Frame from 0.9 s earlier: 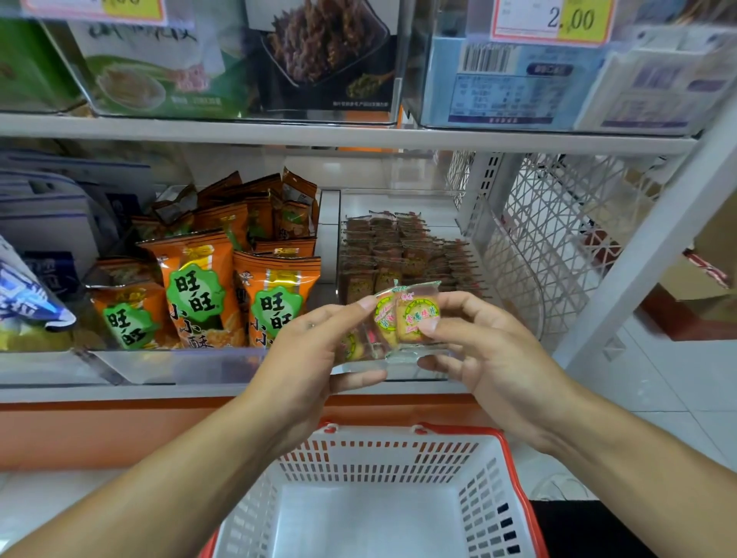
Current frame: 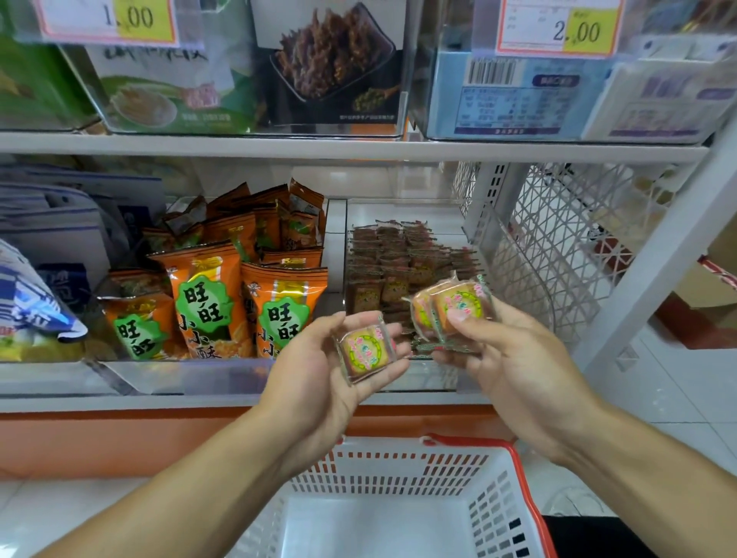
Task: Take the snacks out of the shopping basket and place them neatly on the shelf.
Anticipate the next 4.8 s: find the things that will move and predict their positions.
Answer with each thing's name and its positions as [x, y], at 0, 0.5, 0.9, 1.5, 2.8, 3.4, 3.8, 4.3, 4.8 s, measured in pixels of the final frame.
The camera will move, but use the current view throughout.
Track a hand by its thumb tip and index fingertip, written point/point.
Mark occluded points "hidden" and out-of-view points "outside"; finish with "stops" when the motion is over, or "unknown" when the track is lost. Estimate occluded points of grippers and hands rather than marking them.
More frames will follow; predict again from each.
bunch of clear-wrapped biscuit packets: [450, 311] [409, 347] [445, 297] [429, 277] [426, 287] [418, 286] [416, 287] hidden hidden
clear-wrapped biscuit packet with yellow-pink label: [365, 350] [382, 355] hidden hidden hidden hidden hidden hidden hidden
left hand: [344, 313]/[382, 320] [359, 322]/[393, 321] [397, 318]/[397, 287] [402, 319]/[384, 293] [375, 280]/[367, 238] [377, 289]/[366, 250] [386, 303]/[382, 257] [405, 283]/[395, 233] [401, 287]/[379, 227]
right hand: [449, 313]/[430, 295] [407, 362]/[387, 320] [436, 315]/[439, 272] [437, 292]/[424, 256] [444, 297]/[426, 248] [414, 284]/[415, 254] [415, 296]/[417, 252] [429, 298]/[440, 238] [420, 299]/[423, 249]

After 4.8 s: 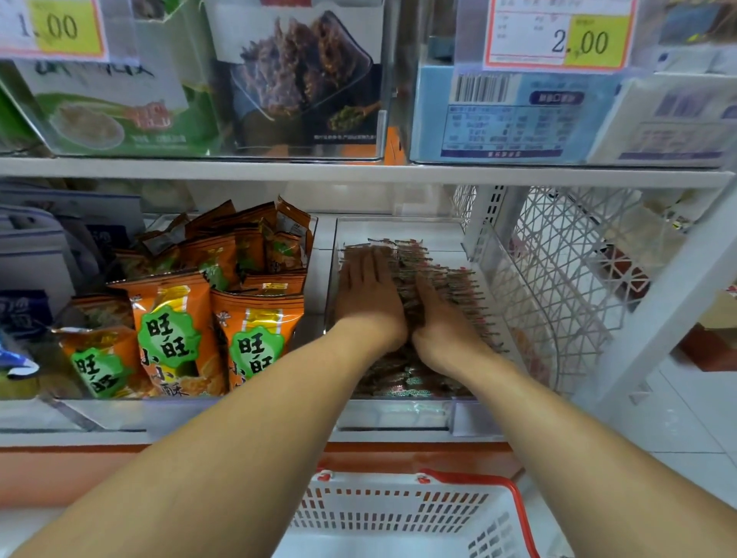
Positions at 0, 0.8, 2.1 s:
left hand: [393, 310]/[369, 247] [386, 367]/[358, 301] [402, 379]/[361, 338]
right hand: [412, 324]/[417, 270] [443, 337]/[413, 285] [422, 320]/[399, 271]

